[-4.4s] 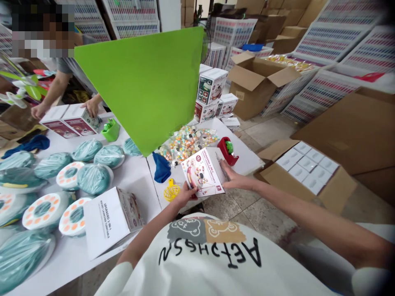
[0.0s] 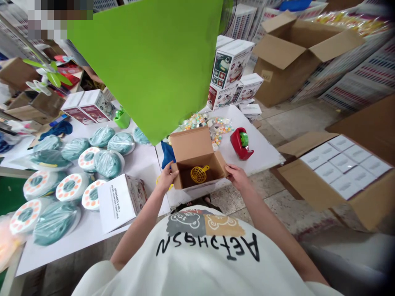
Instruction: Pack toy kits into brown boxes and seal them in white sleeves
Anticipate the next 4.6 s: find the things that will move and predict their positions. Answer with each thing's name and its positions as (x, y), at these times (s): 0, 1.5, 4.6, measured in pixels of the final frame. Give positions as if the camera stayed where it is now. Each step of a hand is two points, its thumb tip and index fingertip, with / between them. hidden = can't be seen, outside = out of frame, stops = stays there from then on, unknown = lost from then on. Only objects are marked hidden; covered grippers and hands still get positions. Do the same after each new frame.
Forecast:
yellow plastic basket scoop: (199, 173) (204, 175) (210, 178)
wrapped round teal and white toy: (93, 195) (93, 195) (179, 165)
right hand: (225, 167)/(223, 165) (224, 166)/(218, 160) (208, 166)/(206, 161)

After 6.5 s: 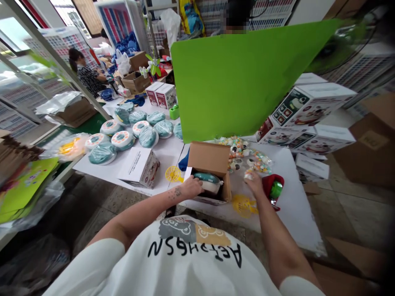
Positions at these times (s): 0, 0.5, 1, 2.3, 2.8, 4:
yellow plastic basket scoop: (244, 205) (244, 205) (244, 205) (244, 205) (244, 202) (236, 207)
bag of colorful balls: (237, 174) (234, 185) (203, 184) (199, 191) hidden (196, 190)
left hand: (200, 191)/(202, 193) (196, 193)/(197, 187) (194, 191)/(196, 182) (190, 191)/(194, 187) (205, 200)/(209, 196) (229, 225)/(232, 212)

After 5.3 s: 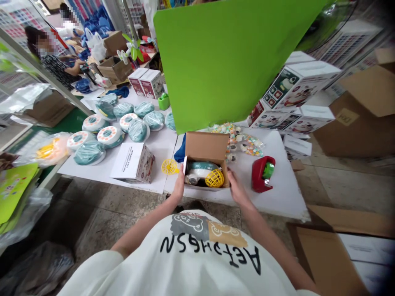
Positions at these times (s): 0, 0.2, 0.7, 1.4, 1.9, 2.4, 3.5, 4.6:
white printed toy box: (206, 166) (206, 165) (207, 166) (207, 173) (206, 174) (206, 174) (211, 166) (212, 167)
left hand: (182, 170)/(184, 164) (191, 171)/(184, 163) (193, 175)/(183, 164) (182, 161)/(191, 161) (189, 183)/(194, 173) (189, 187)/(194, 177) (212, 181)/(220, 173) (212, 178)/(217, 172)
right hand: (230, 171)/(228, 165) (218, 177)/(224, 167) (224, 176)/(225, 166) (233, 174)/(229, 167) (226, 184)/(222, 176) (226, 187)/(221, 179) (226, 181)/(232, 171) (225, 177)/(229, 171)

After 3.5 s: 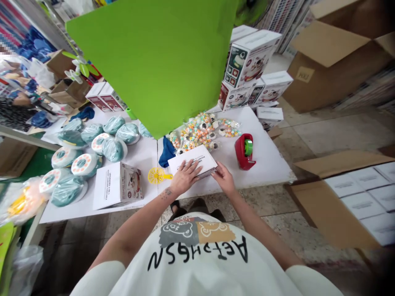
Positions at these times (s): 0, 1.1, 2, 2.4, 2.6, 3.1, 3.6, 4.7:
strip of clear tape: hidden hidden hidden (242, 177) (212, 177) (199, 174) (199, 175) hidden
left hand: (198, 178)/(203, 167) (198, 175)/(201, 167) (197, 175)/(202, 167) (198, 175)/(202, 167) (198, 175)/(202, 165) (197, 175)/(201, 163) (195, 178)/(201, 168) (209, 163)/(214, 165)

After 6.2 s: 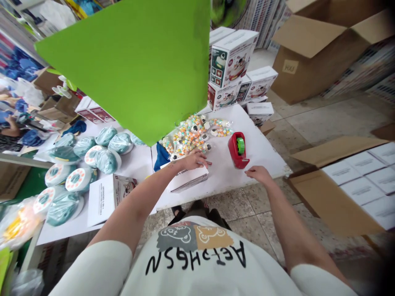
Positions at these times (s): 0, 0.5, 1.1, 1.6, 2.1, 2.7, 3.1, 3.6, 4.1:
white printed toy box: (188, 175) (187, 174) (187, 174) (186, 173) (185, 174) (184, 171) (185, 172) (185, 187) (180, 188)
strip of clear tape: (245, 170) (205, 162) (205, 168) (204, 168) hidden hidden hidden hidden hidden
left hand: (202, 166)/(207, 166) (201, 166)/(205, 165) (206, 171)/(204, 165) (205, 171)/(205, 167) (202, 167)/(207, 160) (174, 195)/(162, 177) (178, 191)/(170, 176) (171, 216)/(166, 198) (128, 198)/(120, 192)
right hand: (243, 170)/(248, 170) (206, 168)/(208, 168) (206, 169)/(208, 168) (207, 171)/(205, 167) (205, 171)/(209, 176) (198, 165)/(197, 159) (198, 166)/(199, 160) (196, 181)/(197, 172) (188, 186)/(187, 168)

